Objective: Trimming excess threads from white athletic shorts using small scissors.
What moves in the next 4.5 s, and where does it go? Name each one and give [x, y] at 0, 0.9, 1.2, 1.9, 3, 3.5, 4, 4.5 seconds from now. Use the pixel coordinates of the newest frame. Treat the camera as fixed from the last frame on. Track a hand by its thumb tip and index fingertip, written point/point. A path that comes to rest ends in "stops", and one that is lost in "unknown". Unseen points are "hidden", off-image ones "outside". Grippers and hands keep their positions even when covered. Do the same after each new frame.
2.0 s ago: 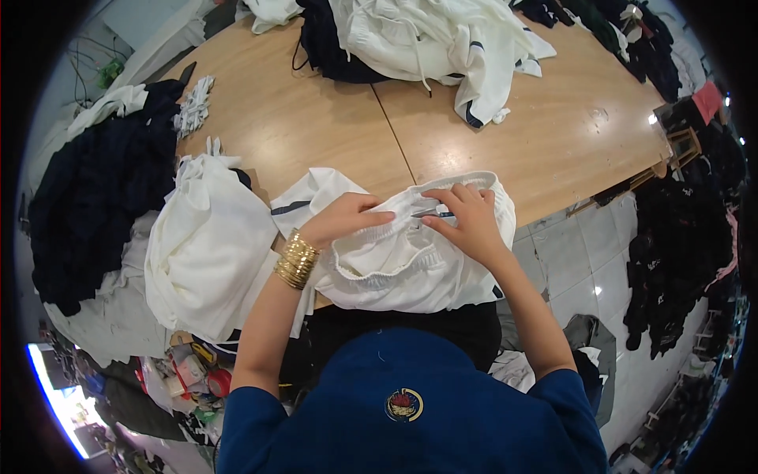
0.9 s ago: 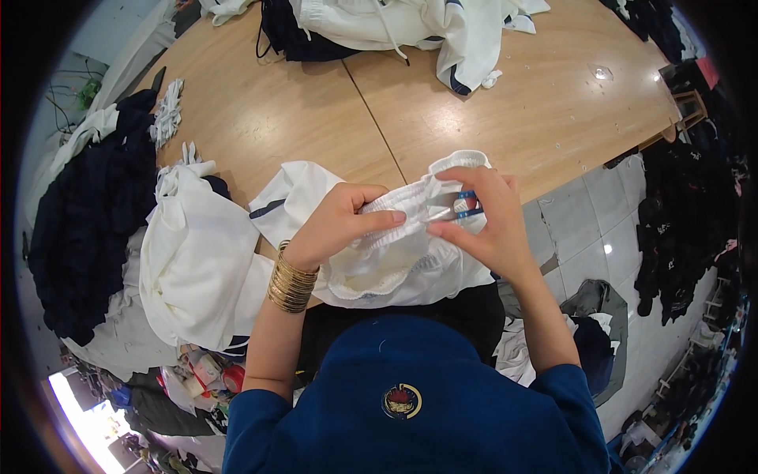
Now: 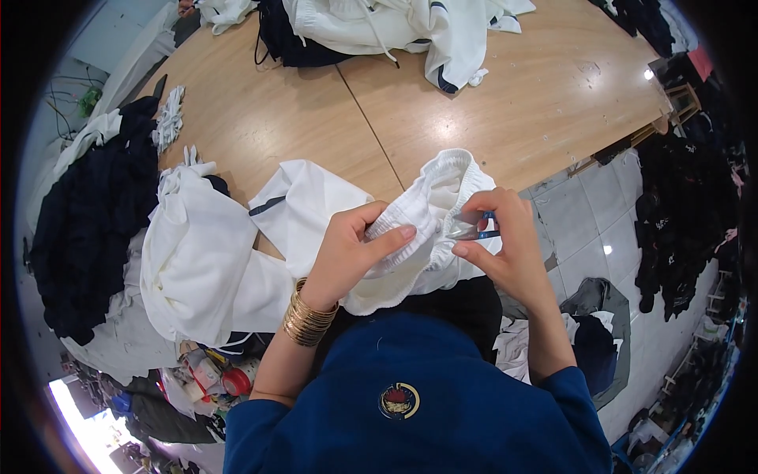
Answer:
small blue-handled thread scissors: [476, 226] [487, 228] [468, 236] [455, 228] [448, 238] [470, 229] [494, 222] [516, 214]
left hand: [411, 229]/[410, 226] [408, 233]/[414, 224] [390, 223]/[406, 211] [405, 237]/[398, 225] [423, 249]/[413, 240] [425, 253]/[413, 245] [414, 246]/[416, 231] [428, 263]/[429, 231]
right hand: [452, 245]/[469, 211] [456, 239]/[469, 213] [426, 246]/[424, 212] [420, 228]/[423, 217] [442, 249]/[458, 227] [446, 239]/[458, 216] [464, 222]/[452, 198] [479, 216]/[475, 190]

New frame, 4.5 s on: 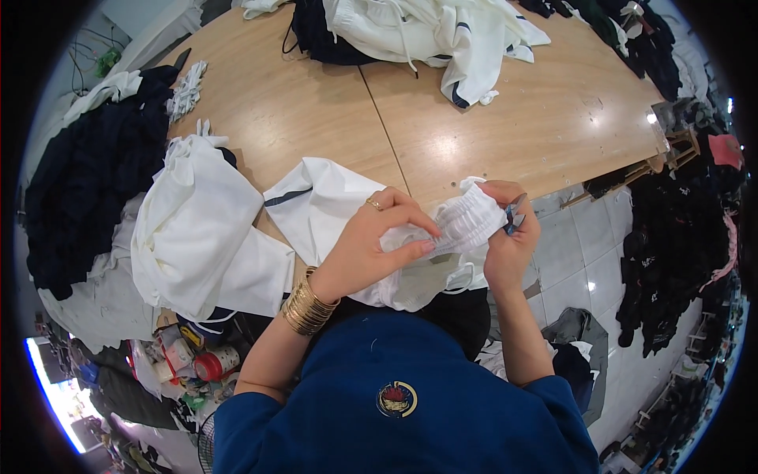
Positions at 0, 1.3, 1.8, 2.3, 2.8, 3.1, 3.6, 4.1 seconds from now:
small blue-handled thread scissors: [513, 216] [527, 235] [491, 274] [518, 260] [477, 260] [474, 261] [491, 251] [476, 257]
left hand: [428, 251]/[432, 222] [434, 260]/[436, 244] [435, 263]/[438, 245] [436, 257]/[438, 250] [434, 255]/[431, 259] [436, 253]/[432, 262] [429, 255]/[432, 253] [430, 252]/[434, 252]
right hand: [478, 216]/[479, 189] [496, 221]/[499, 214] [472, 248]/[463, 237] [471, 262]/[485, 226] [465, 273]/[487, 251] [468, 272]/[491, 255] [477, 263]/[496, 245] [465, 267]/[486, 248]

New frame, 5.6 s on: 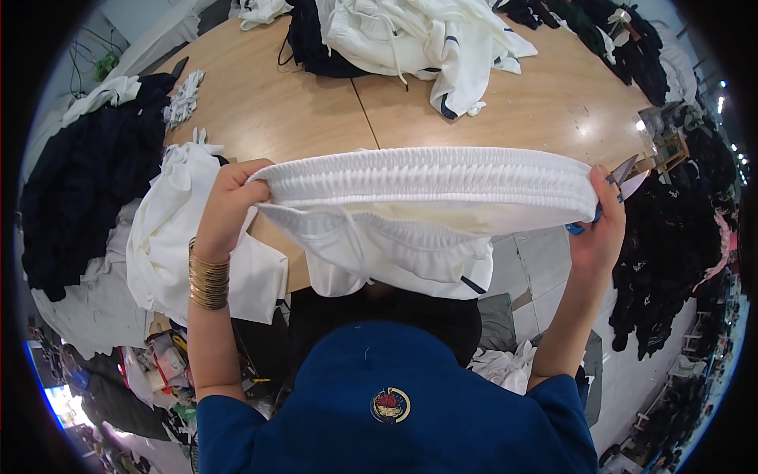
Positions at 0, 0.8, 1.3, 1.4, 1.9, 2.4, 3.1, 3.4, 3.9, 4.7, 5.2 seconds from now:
white athletic shorts with navy stripes: [409, 219] [384, 233] [380, 210] [380, 212] [380, 223] [372, 226] [355, 212] [355, 208] [362, 206] [369, 212] [372, 215]
small blue-handled thread scissors: [609, 190] [522, 136] [620, 129] [618, 131] [483, 152] [380, 181] [395, 209] [402, 218] [393, 226] [418, 241] [431, 228]
left hand: [264, 195]/[285, 187] [312, 196]/[334, 183] [217, 175]/[239, 164] [218, 175]/[240, 165] [302, 209]/[319, 199] [315, 218]/[328, 210] [331, 211]/[326, 208] [334, 215]/[334, 191] [335, 233]/[332, 183] [343, 246]/[348, 202] [352, 246]/[354, 200]
right hand: [597, 169]/[592, 175] [480, 162]/[482, 156] [594, 125]/[585, 134] [593, 126]/[585, 135] [464, 148]/[469, 152] [373, 183]/[376, 174] [368, 214]/[357, 196] [370, 221]/[365, 206] [384, 239]/[393, 211] [377, 244]/[390, 222] [407, 241]/[409, 242]

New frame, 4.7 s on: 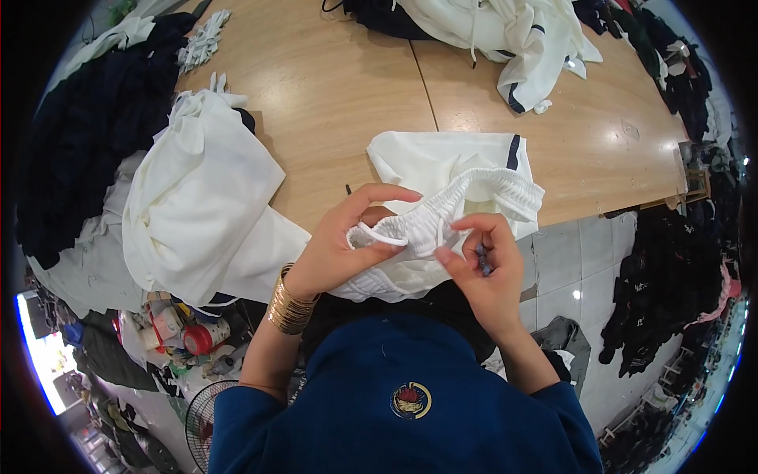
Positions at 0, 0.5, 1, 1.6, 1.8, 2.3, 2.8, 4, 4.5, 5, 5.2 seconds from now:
white athletic shorts with navy stripes: [432, 213] [433, 215] [437, 218] [440, 218] [441, 219] [440, 225] [446, 225] [421, 139] [571, 103] [534, 75] [537, 3]
small blue-handled thread scissors: [483, 258] [495, 242] [466, 262] [460, 265] [474, 266] [471, 252] [549, 260] [652, 57] hidden hidden hidden
left hand: [396, 249]/[409, 196] [407, 250]/[416, 195] [407, 252]/[414, 211] [410, 254]/[412, 206] [409, 255]/[413, 207] [407, 279]/[424, 228] [344, 234]/[347, 195] [198, 9]/outside [506, 55]/[517, 2] unknown
right hand: [436, 253]/[454, 228] [467, 252]/[466, 252] [450, 273]/[463, 251] [451, 276]/[463, 257] [458, 272]/[470, 250] [470, 255]/[465, 226] [533, 224]/[546, 228] [648, 71]/[641, 56] unknown

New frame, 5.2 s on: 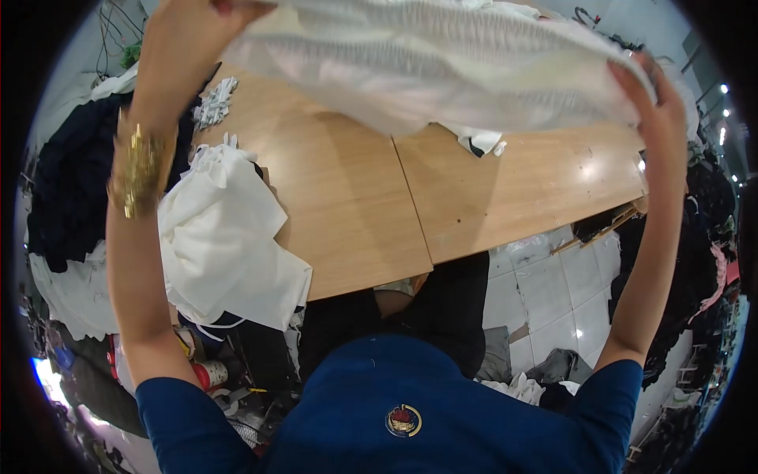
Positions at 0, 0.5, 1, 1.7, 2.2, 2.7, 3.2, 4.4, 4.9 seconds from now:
white athletic shorts with navy stripes: [438, 71] [410, 194] [410, 193] [405, 194] [399, 194] [395, 194] [403, 192] [423, 191] [428, 192]
small blue-handled thread scissors: [646, 81] [554, 213] [557, 252] [464, 223] [439, 252] [441, 251] [444, 258] [499, 215] [490, 231]
left hand: [263, 6]/outside [319, 221]/[328, 222] [299, 195]/[321, 163] [318, 211]/[335, 193] [381, 252]/[382, 246] [376, 261]/[372, 254] [368, 249]/[375, 239] [483, 216]/[482, 212] [474, 205]/[469, 206]
right hand: [618, 70]/[621, 75] [535, 198]/[537, 188] [530, 256]/[508, 236] [461, 226]/[459, 205] [435, 258]/[434, 242] [426, 252]/[427, 246] [437, 253]/[436, 241] [493, 216]/[499, 209] [486, 235]/[495, 226]

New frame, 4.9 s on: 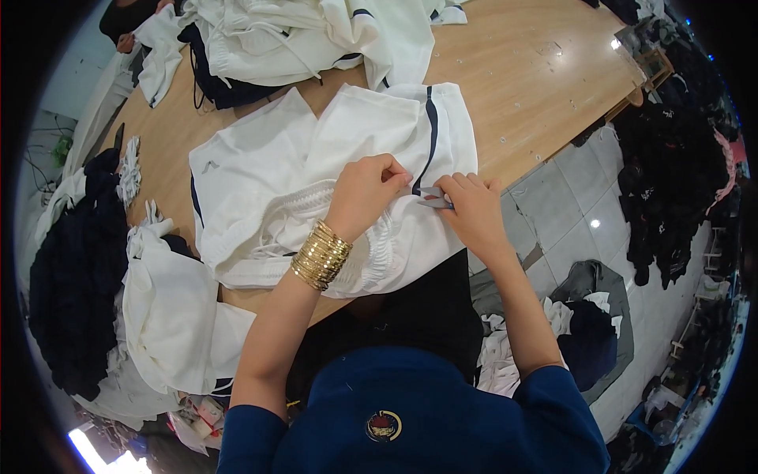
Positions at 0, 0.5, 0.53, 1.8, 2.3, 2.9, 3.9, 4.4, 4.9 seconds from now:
white athletic shorts with navy stripes: [338, 187] [335, 191] [335, 191] [344, 186] [323, 209] [279, 227] [575, 319] [628, 431] [563, 379]
small blue-handled thread scissors: [438, 198] [429, 190] [429, 190] [477, 185] [471, 182] [391, 205] [684, 388] [600, 306] [529, 252]
left hand: [403, 178]/[399, 178] [403, 178]/[398, 181] [404, 178]/[399, 181] [234, 138]/[224, 125] [298, 268]/[305, 257] [243, 277]/[232, 259] [335, 233]/[336, 209] [350, 208]/[354, 181] [340, 202]/[338, 174]
right hand: [435, 205]/[443, 190] [426, 199]/[442, 193] [426, 199]/[441, 192] [458, 184]/[465, 177] [453, 183]/[453, 172] [372, 213]/[376, 182] [690, 363]/[690, 366] [661, 435]/[664, 439] [523, 250]/[526, 251]

